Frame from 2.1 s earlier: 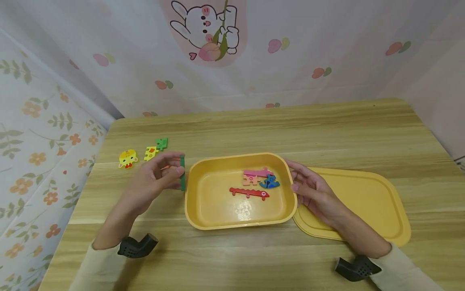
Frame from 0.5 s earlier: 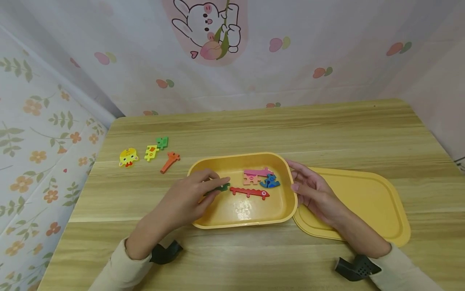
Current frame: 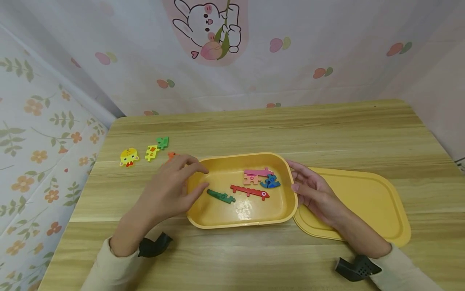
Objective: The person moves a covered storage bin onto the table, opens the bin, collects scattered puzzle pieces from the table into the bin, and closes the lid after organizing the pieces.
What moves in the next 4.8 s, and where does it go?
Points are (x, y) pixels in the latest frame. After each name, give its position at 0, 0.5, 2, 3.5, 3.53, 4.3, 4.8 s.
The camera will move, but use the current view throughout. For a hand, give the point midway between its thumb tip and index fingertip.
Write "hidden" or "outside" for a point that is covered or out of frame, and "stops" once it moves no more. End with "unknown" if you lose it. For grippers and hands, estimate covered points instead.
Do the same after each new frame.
yellow animal head puzzle piece: (129, 158) hidden (131, 158) (149, 149) (150, 150) (164, 155) (179, 162)
left hand: (209, 181) (163, 152) (140, 154) (150, 146) (151, 146) (163, 146) (177, 151)

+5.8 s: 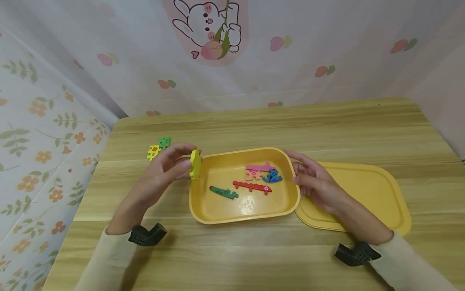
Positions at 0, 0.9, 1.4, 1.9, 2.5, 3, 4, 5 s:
yellow plastic storage bin: (244, 186) (246, 167) stops
yellow animal head puzzle piece: (195, 164) (212, 163) (220, 171) (223, 175) (223, 184) stops
long orange puzzle piece: (172, 162) (172, 162) (172, 162) (172, 162) (172, 162) (172, 162) (175, 160) (169, 151)
left hand: (195, 156) (214, 163) (228, 172) (229, 173) (200, 154) (183, 153) (180, 160) (172, 150)
right hand: (290, 166) (290, 151) stops

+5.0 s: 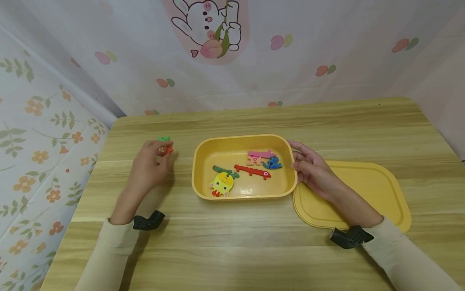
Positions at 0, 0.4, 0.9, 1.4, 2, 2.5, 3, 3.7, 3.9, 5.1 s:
long orange puzzle piece: (168, 151) (174, 151) (182, 151) (190, 150) (202, 148) (210, 149) (218, 152) (225, 162) stops
left hand: (171, 150) (176, 146) (184, 144) (192, 142) (203, 141) (212, 140) (223, 146) (228, 152) (222, 149) (157, 140)

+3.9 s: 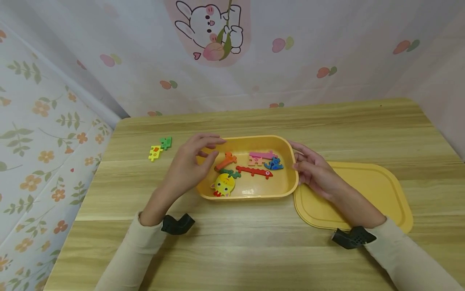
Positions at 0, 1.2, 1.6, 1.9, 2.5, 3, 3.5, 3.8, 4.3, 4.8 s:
yellow spotted puzzle piece: (155, 153) (155, 153) (153, 150) (154, 150) (155, 150) (150, 148) (147, 145) (150, 146) (157, 144) (168, 142)
left hand: (224, 150) (160, 141) (159, 144) (160, 144) (160, 150) (154, 148) (148, 140) (151, 138) (158, 136) (170, 134)

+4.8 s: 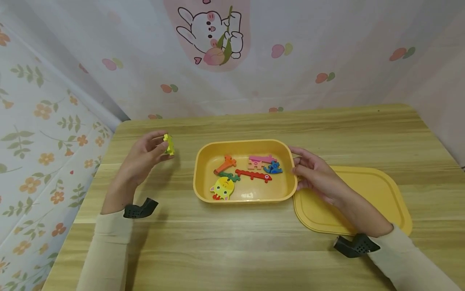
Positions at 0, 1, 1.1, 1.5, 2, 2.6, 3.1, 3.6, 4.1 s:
yellow spotted puzzle piece: (169, 145) (180, 139) (183, 140) (189, 142) (196, 145) (204, 147) (213, 152) (232, 172) (232, 172)
left hand: (170, 137) (181, 133) (182, 133) (189, 135) (196, 139) (207, 144) (217, 152) stops

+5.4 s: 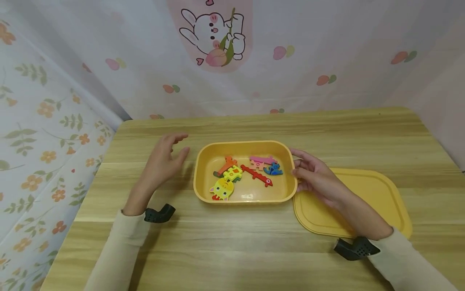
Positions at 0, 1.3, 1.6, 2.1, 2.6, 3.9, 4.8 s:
small green puzzle piece: hidden (168, 146) (168, 147) (165, 150) (159, 151) (169, 143) (179, 139)
left hand: (189, 143) (170, 146) (171, 147) (169, 148) (165, 148) (175, 141) (183, 139)

